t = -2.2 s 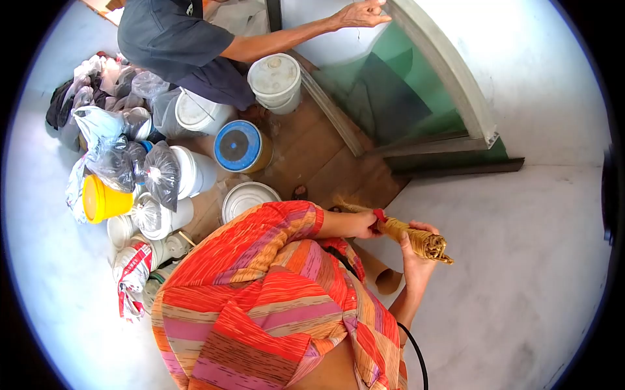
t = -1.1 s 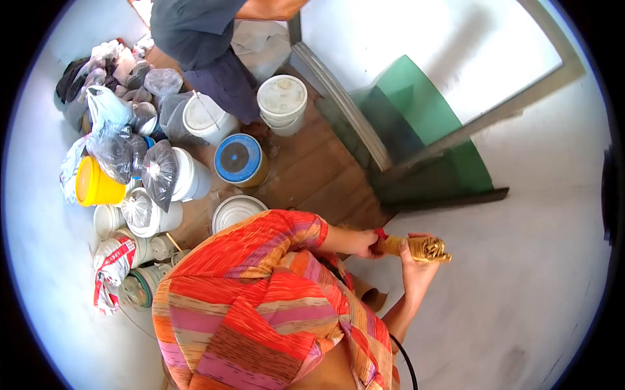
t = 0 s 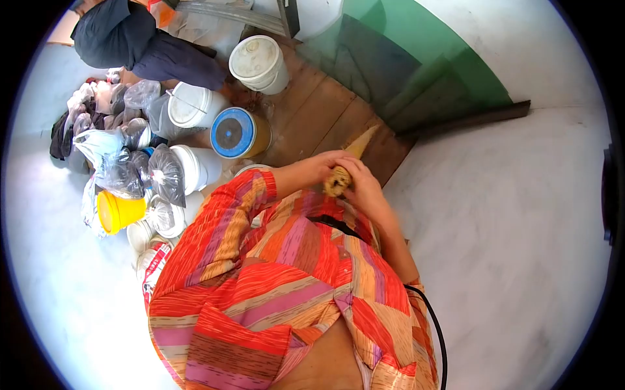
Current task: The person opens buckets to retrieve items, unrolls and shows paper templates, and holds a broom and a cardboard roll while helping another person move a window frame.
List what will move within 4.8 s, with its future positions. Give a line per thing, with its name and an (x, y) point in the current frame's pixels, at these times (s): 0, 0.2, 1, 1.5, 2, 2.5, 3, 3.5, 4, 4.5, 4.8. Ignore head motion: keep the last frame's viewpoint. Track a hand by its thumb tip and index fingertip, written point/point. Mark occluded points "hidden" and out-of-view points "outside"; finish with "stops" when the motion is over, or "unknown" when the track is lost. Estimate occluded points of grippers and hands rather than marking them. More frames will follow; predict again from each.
straw hand broom: (352, 156) (322, 134) (304, 57) (312, 99) (340, 101) (333, 122) (338, 119) (319, 91) (330, 128) (309, 89) (327, 121)
left hand: (349, 154)/(353, 161) (319, 138)/(322, 143) (313, 64)/(315, 68) (298, 118)/(299, 112) (346, 119)/(342, 121) (326, 140)/(323, 135) (328, 137)/(329, 131) (322, 111)/(321, 114) (300, 147)/(304, 135) (310, 111)/(310, 112) (304, 131)/(308, 123)
right hand: (346, 185)/(343, 162) (353, 174)/(352, 155) (387, 132)/(388, 126) (388, 123)/(389, 117) (391, 172)/(392, 167) (396, 194)/(399, 188) (389, 198)/(391, 194) (392, 194)/(394, 191) (394, 189)/(395, 184) (389, 181)/(390, 175) (384, 173)/(385, 166)

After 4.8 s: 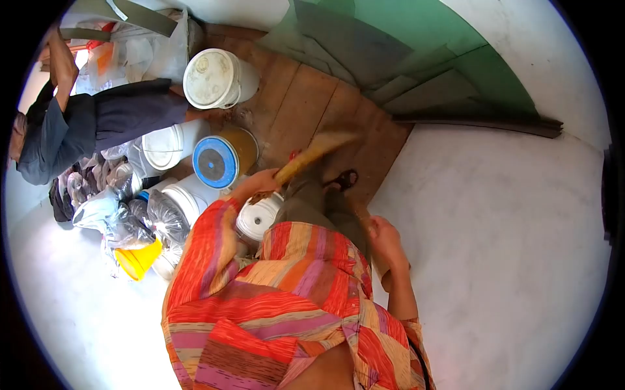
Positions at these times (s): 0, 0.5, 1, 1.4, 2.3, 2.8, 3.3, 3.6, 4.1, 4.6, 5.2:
straw hand broom: (303, 161) (273, 120) (333, 188) (381, 201) (348, 187) (355, 182) (320, 186) (329, 162) (320, 202) (273, 194) (336, 202)
brown cardboard roll: (369, 234) (369, 234) (369, 234) (369, 234) (369, 234) (369, 234) (369, 234) (369, 234) (369, 234) (374, 253) (377, 255)
left hand: (279, 184)/(282, 168) (274, 151)/(275, 144) (309, 207)/(311, 207) (368, 218)/(373, 213) (337, 207)/(338, 201) (348, 194)/(348, 190) (305, 212)/(308, 201) (319, 168)/(321, 172) (299, 226)/(302, 213) (264, 220)/(268, 215) (322, 212)/(323, 205)
right hand: (373, 228)/(374, 217) (370, 226)/(372, 216) (375, 245)/(378, 236) (377, 265)/(380, 257) (367, 260)/(369, 252) (355, 252)/(357, 243) (347, 250)/(349, 241) (357, 255)/(359, 246) (347, 256)/(348, 248) (390, 276)/(400, 271) (381, 274)/(386, 277)

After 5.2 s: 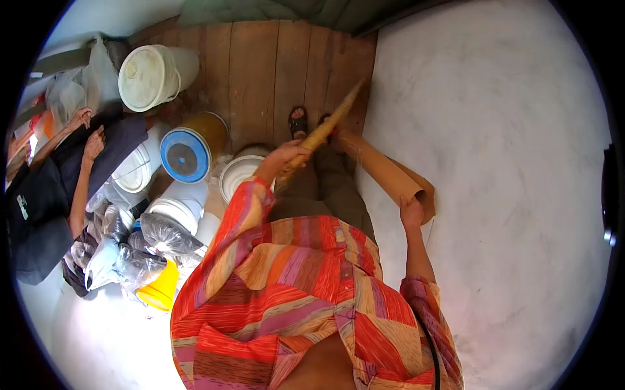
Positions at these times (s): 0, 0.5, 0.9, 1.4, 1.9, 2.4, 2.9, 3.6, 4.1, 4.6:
straw hand broom: (318, 135) (286, 132) (314, 144) (249, 141) (260, 153) (259, 150) (273, 153) (286, 135) (342, 125) (345, 150)
brown cardboard roll: (389, 175) (383, 187) (380, 177) (376, 173) (384, 167) (369, 183) (357, 210) (356, 231) (352, 226) (357, 235)
left hand: (307, 151)/(306, 144) (270, 173)/(271, 164) (302, 164)/(302, 161) (250, 172)/(251, 165) (254, 179)/(257, 175) (249, 176)/(248, 169) (255, 175)/(251, 166) (260, 165)/(257, 151) (311, 145)/(312, 126) outside
right hand: (402, 197)/(408, 199) (395, 219)/(400, 224) (389, 206)/(397, 205) (384, 203)/(394, 198) (388, 197)/(396, 190) (381, 218)/(380, 215) (371, 246)/(372, 243) (374, 264)/(374, 260) (368, 265)/(368, 264) (376, 283)/(374, 285)

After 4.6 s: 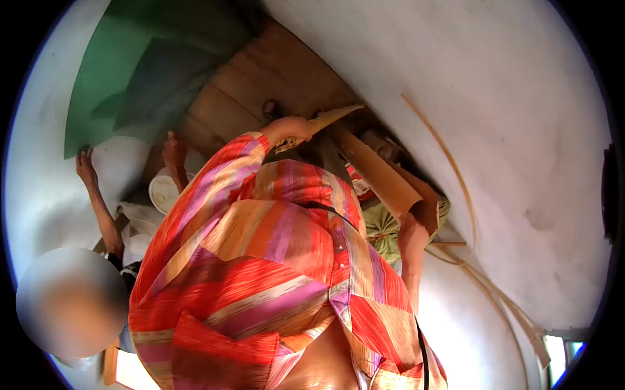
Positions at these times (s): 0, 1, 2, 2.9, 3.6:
straw hand broom: (317, 124) (295, 127) (272, 122) (284, 140) (272, 139)
brown cardboard roll: (386, 177) (368, 159) (364, 144) (364, 126) (354, 126)
left hand: (115, 141)/(115, 133) (288, 137)/(293, 142) (278, 142)/(280, 135) (288, 159)/(290, 158) (283, 156)/(282, 156)
right hand: (405, 218)/(406, 220) (397, 193)/(398, 193) (397, 176)/(397, 173) (381, 136)/(386, 135) (373, 134)/(375, 131)

